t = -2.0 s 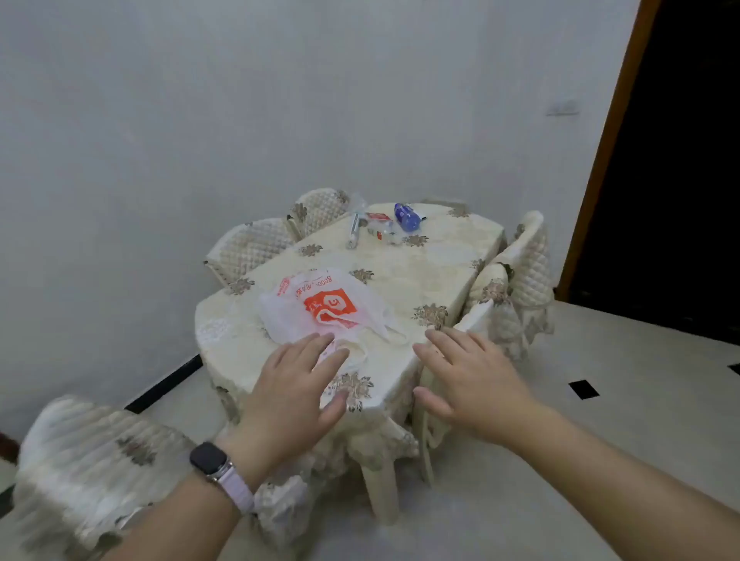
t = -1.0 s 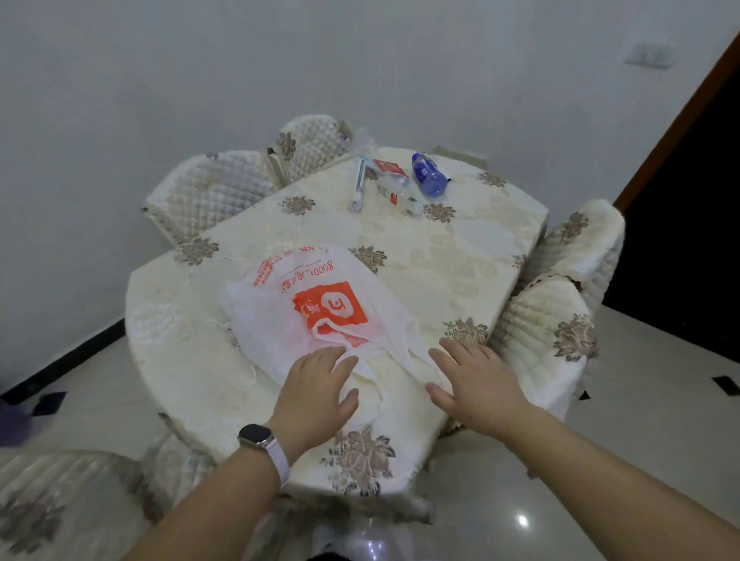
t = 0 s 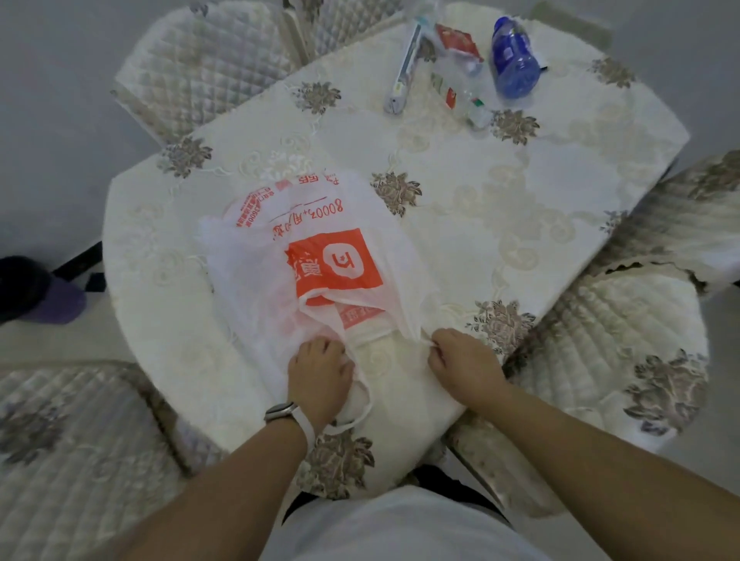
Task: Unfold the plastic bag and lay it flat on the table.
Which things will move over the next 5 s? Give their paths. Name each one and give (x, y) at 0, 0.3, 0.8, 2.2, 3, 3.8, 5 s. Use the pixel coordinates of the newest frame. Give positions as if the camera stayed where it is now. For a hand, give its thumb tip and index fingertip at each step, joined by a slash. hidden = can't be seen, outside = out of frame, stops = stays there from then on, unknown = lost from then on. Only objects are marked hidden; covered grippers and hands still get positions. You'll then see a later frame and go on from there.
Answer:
white plastic bag with red print: (314, 278) (319, 272) (293, 271) (304, 346) (301, 367) (305, 381) (313, 381)
left hand: (345, 370)/(338, 364) (319, 348)/(324, 350) (269, 308)/(281, 302) (288, 339)/(276, 299) (260, 308)/(250, 315) (247, 308)/(250, 326) (286, 304)/(262, 313)
right hand: (435, 350)/(444, 356) (464, 324)/(472, 335) (359, 303)/(382, 248) (336, 285)/(336, 294) (346, 303)/(344, 293) (346, 317)/(353, 319) (386, 296)/(416, 335)

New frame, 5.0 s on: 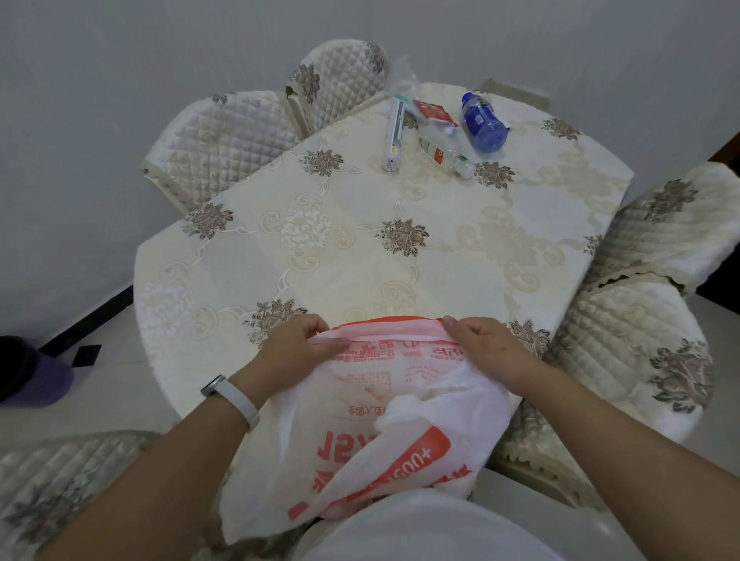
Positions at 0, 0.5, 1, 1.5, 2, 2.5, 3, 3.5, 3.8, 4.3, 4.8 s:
white plastic bag with red print: (372, 411) (377, 395) (381, 398) (395, 362) (397, 363) (392, 347) (396, 372) (387, 359) stops
left hand: (346, 338)/(324, 349) (349, 337)/(335, 304) (321, 371)/(311, 375) (305, 328)/(296, 323) (404, 436)/(410, 375) (328, 422)/(337, 411) (374, 391)/(369, 363) (327, 351)/(330, 316) (332, 368)/(339, 327) (390, 407)/(397, 358) outside
right hand: (440, 319)/(466, 352) (420, 330)/(423, 303) (406, 428)/(404, 402) (502, 410)/(518, 415) (462, 406)/(457, 374) (466, 353)/(460, 324) (424, 391)/(416, 364) (470, 387)/(466, 355) (448, 368)/(450, 343) (475, 395)/(485, 360) outside

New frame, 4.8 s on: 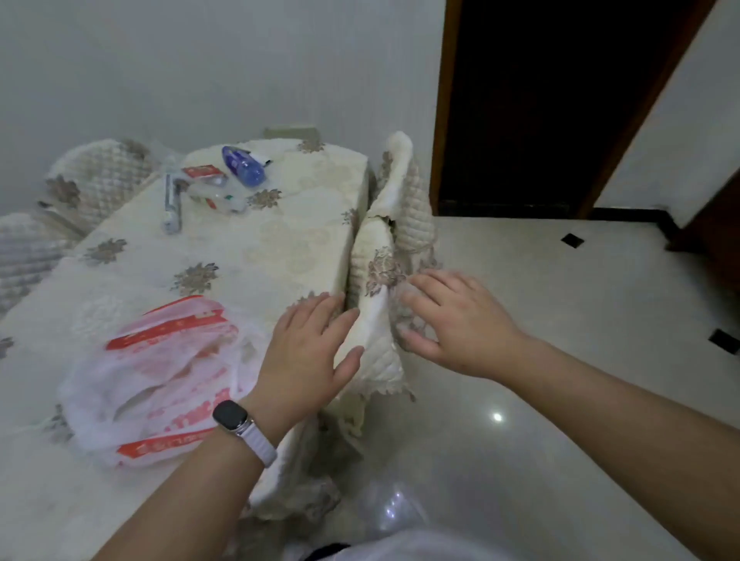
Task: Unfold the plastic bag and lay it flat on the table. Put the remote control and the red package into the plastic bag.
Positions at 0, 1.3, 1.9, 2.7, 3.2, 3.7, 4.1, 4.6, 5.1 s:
left hand: (356, 348)/(349, 314) (513, 158)/(513, 144) (538, 95)/(533, 86) (422, 59)/(418, 53) (379, 64)/(370, 61) (342, 55)/(329, 59) (290, 69)/(278, 76) (242, 90)/(232, 99) (223, 113)/(218, 124)
right hand: (408, 332)/(410, 299) (550, 160)/(556, 151) (564, 85)/(559, 86) (443, 51)/(439, 49) (393, 54)/(386, 56) (348, 43)/(339, 45) (301, 58)/(290, 60) (244, 77)/(233, 82) (204, 99)/(194, 108)

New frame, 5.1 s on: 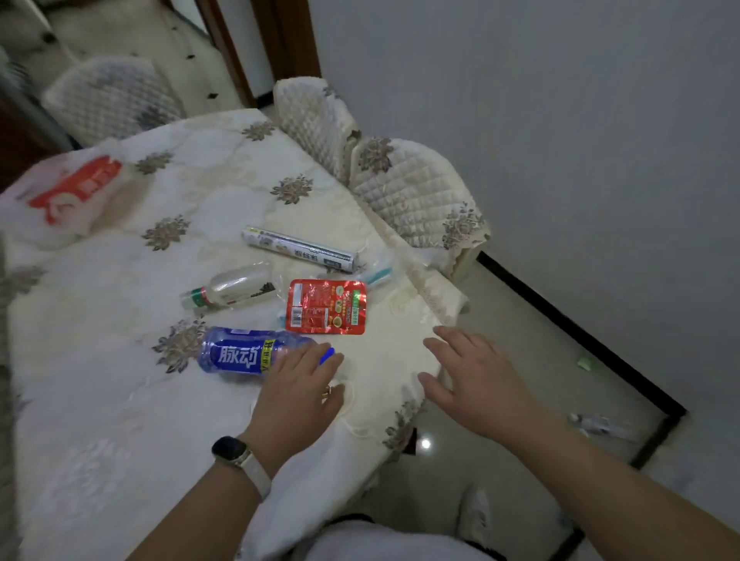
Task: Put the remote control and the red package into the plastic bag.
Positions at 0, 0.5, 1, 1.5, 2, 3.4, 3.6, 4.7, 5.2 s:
white remote control: (305, 396) (305, 396) (305, 396) (310, 403) (296, 425) outside outside outside outside
red snack package: (327, 307) (327, 307) (327, 307) (324, 310) (327, 305) outside outside outside outside
left hand: (337, 388)/(333, 365) (303, 397)/(293, 380) (314, 424)/(295, 403) (324, 415)/(294, 415) (314, 416)/(291, 438) outside outside unknown
right hand: (425, 377)/(431, 349) (365, 338)/(359, 315) (344, 312)/(343, 291) (325, 311)/(314, 285) (319, 298)/(318, 296) outside outside outside outside

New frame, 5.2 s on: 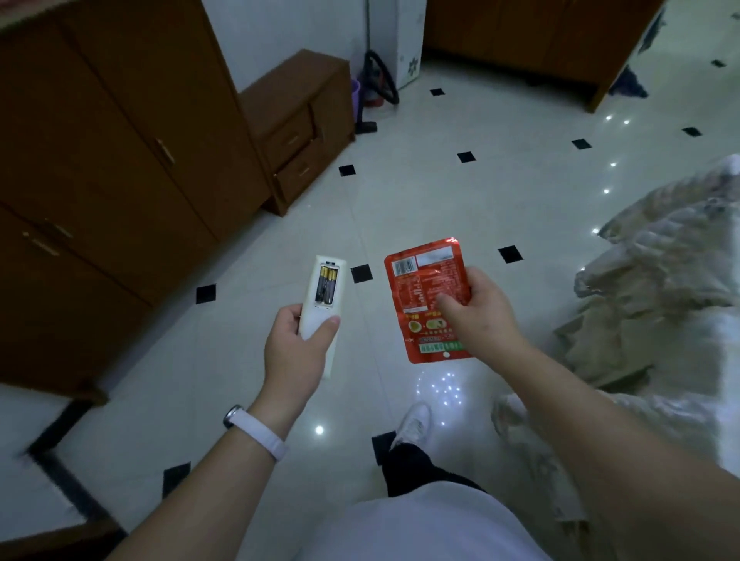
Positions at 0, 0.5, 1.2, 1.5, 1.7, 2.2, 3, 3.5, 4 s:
white remote control: (321, 310) (448, 149) (495, 52) (535, 43) (563, 38) (650, 8) outside outside outside
red snack package: (431, 301) (530, 170) (563, 72) (585, 68) (608, 68) (696, 34) outside outside outside
left hand: (333, 314)/(316, 309) (456, 152)/(444, 146) (500, 55)/(493, 52) (538, 49)/(533, 45) (565, 43)/(561, 39) (651, 16)/(650, 8) outside outside outside
right hand: (440, 292)/(440, 280) (541, 162)/(543, 151) (570, 69)/(574, 65) (592, 67)/(599, 62) (614, 65)/(620, 64) (705, 33)/(711, 30) outside outside outside

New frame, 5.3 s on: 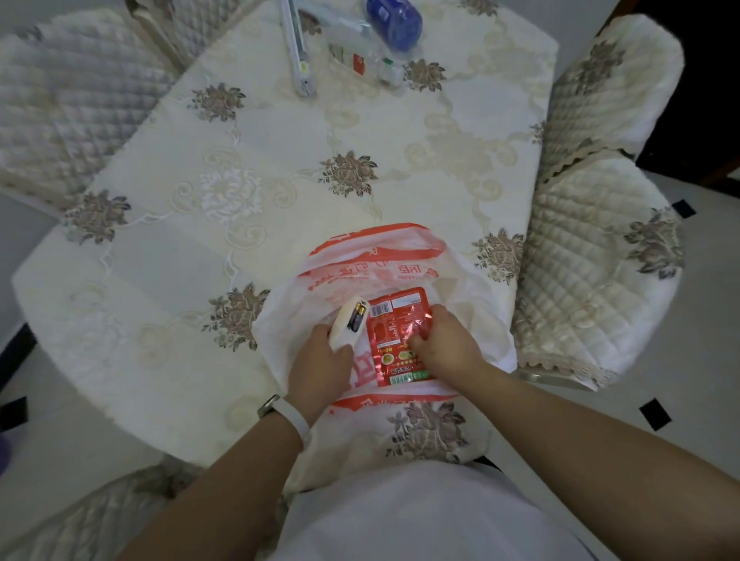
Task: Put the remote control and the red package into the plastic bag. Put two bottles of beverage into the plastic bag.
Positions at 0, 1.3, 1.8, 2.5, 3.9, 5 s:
red snack package: (400, 337) (430, 353) (430, 353) hidden hidden hidden
left hand: (346, 344)/(336, 326) (661, 430)/(654, 386) outside outside outside outside
right hand: (411, 331)/(422, 320) (719, 430)/(716, 397) outside outside outside outside

